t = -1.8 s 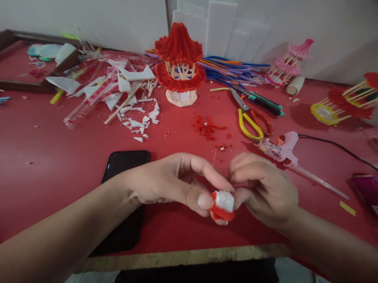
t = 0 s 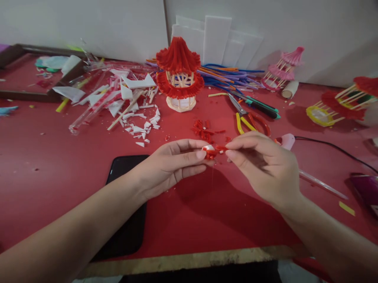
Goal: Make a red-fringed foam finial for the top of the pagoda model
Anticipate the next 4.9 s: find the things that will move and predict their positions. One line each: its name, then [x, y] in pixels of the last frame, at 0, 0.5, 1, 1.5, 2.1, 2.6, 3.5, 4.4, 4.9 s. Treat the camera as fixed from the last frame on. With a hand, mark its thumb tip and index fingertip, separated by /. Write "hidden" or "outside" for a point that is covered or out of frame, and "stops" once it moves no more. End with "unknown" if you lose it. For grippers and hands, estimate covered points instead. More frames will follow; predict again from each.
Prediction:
white foam finial with red fringe: [209, 151] [212, 155] [212, 158] [213, 158] [216, 164] [217, 167] [218, 183] [214, 207] [213, 207]
short red pipe cleaner piece: [221, 148] [215, 158] [215, 162] [219, 164] [220, 169] hidden hidden hidden hidden
left hand: [206, 154]/[207, 147] [213, 162]/[212, 153] [215, 164]/[214, 152] [213, 168]/[212, 152] [214, 177]/[217, 156] [217, 178]/[222, 157] [216, 192]/[222, 173] [209, 218]/[221, 197] [211, 218]/[223, 197]
right hand: [231, 153]/[227, 150] [229, 163]/[220, 163] [229, 166]/[219, 170] [226, 163]/[228, 165] [223, 165]/[227, 164] [231, 170]/[228, 168] [230, 194]/[228, 194] [219, 207]/[228, 193] [217, 204]/[223, 188]

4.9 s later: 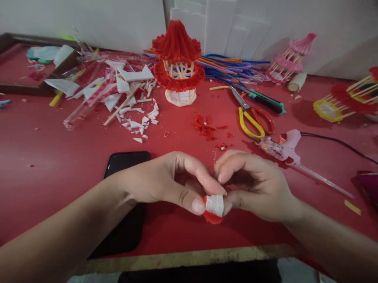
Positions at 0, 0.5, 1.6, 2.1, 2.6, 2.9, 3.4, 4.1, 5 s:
white foam finial with red fringe: [214, 208] [214, 155] [216, 158] [215, 155] [214, 156] [215, 156] [216, 157] [215, 156] [218, 162]
left hand: [211, 221]/[224, 198] [210, 160]/[217, 147] [214, 158]/[212, 154] [213, 153]/[211, 155] [212, 160]/[213, 153] [214, 160]/[212, 154] [216, 161]/[212, 156] [213, 155]/[210, 152] [215, 165]/[221, 143]
right hand: [218, 205]/[224, 188] [222, 174]/[230, 156] [222, 163]/[223, 166] [221, 163]/[221, 162] [222, 164]/[220, 163] [222, 164]/[220, 165] [222, 164]/[222, 166] [221, 164]/[223, 162] [222, 166]/[231, 158]

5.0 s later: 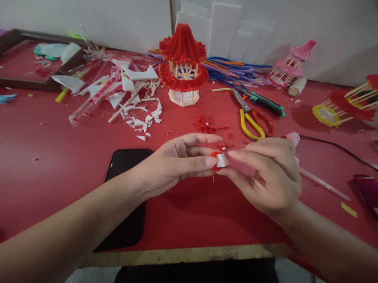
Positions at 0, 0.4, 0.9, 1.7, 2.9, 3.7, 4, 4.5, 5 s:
white foam finial with red fringe: [220, 160] [222, 167] [224, 172] [226, 179] [229, 175] [204, 133] [201, 128] [202, 133] [206, 138]
short red pipe cleaner piece: hidden hidden hidden hidden hidden hidden [218, 128] [217, 117] [215, 140]
left hand: [217, 163]/[223, 142] [220, 168]/[225, 149] [221, 172]/[229, 154] [222, 182]/[232, 154] [223, 181]/[224, 161] [197, 135]/[199, 126] [192, 131]/[194, 124] [197, 137]/[201, 126] [208, 146]/[208, 134]
right hand: [223, 164]/[232, 157] [220, 174]/[224, 156] [224, 180]/[222, 162] [227, 180]/[227, 169] [227, 173]/[230, 165] [244, 129]/[238, 123] [226, 125]/[223, 125] [224, 124]/[220, 124] [227, 148]/[222, 149]

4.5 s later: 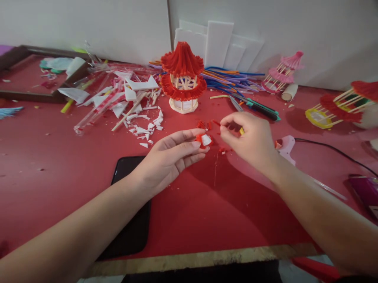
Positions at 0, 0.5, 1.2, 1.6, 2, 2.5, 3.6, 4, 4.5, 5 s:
white foam finial with red fringe: [204, 140] [208, 145] [212, 148] [210, 147] [211, 147] [215, 153] [218, 179] [217, 170] [218, 177] [217, 174]
short red pipe cleaner piece: [217, 123] [216, 146] [211, 150] [210, 150] [214, 151] hidden hidden hidden hidden hidden
left hand: [199, 144]/[202, 133] [210, 152]/[209, 141] [211, 148]/[211, 144] [207, 147]/[208, 141] [208, 148]/[208, 139] [210, 152]/[211, 143] [211, 176]/[215, 165] [213, 168]/[219, 156] [213, 173]/[219, 163] [215, 172]/[219, 162]
right hand: [223, 130]/[220, 131] [227, 153]/[223, 155] [227, 159]/[211, 158] [224, 161]/[209, 159] [223, 156]/[221, 154] [220, 156]/[225, 151] [221, 183]/[227, 175] [222, 177]/[227, 175] [226, 178]/[227, 178] [224, 176]/[225, 182]

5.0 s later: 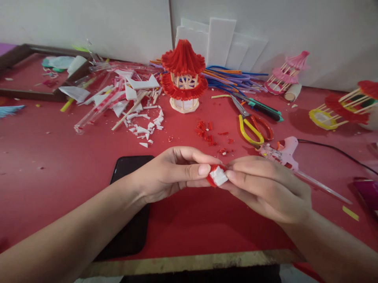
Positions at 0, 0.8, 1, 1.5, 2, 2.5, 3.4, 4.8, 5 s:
white foam finial with red fringe: [217, 175] [216, 184] [216, 183] [217, 153] [213, 151] [215, 150] [214, 156] [222, 170] [222, 172]
left hand: [215, 174]/[219, 163] [214, 182]/[216, 172] [214, 180]/[216, 171] [211, 149]/[215, 148] [214, 155]/[212, 150] [213, 156]/[212, 148] [216, 163]/[214, 151] [214, 170]/[215, 160] [215, 172]/[217, 162]
right hand: [224, 178]/[225, 184] [229, 185]/[225, 190] [229, 183]/[225, 188] [220, 159]/[225, 156] [212, 165]/[221, 156] [216, 161]/[221, 151] [218, 164]/[221, 143] [220, 183]/[219, 163] [220, 184]/[218, 163]

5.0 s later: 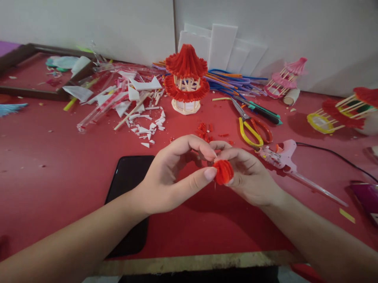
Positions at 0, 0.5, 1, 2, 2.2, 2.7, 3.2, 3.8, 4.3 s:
white foam finial with red fringe: [223, 172] [222, 172] [222, 172] [222, 179] [225, 168] [224, 156] [224, 157] [222, 159] [216, 156]
left hand: [217, 172]/[219, 162] [216, 171]/[216, 167] [215, 172]/[215, 166] [220, 182]/[217, 172] [219, 172]/[215, 168] [214, 165]/[221, 159] [218, 170]/[221, 163] [218, 169]/[218, 166] [218, 160]/[216, 147]
right hand: [221, 184]/[220, 163] [221, 183]/[220, 165] [219, 183]/[221, 164] [221, 189]/[221, 171] [223, 178]/[224, 161] [222, 167]/[229, 151] [221, 171]/[230, 156] [218, 172]/[227, 158] [221, 163]/[216, 151]

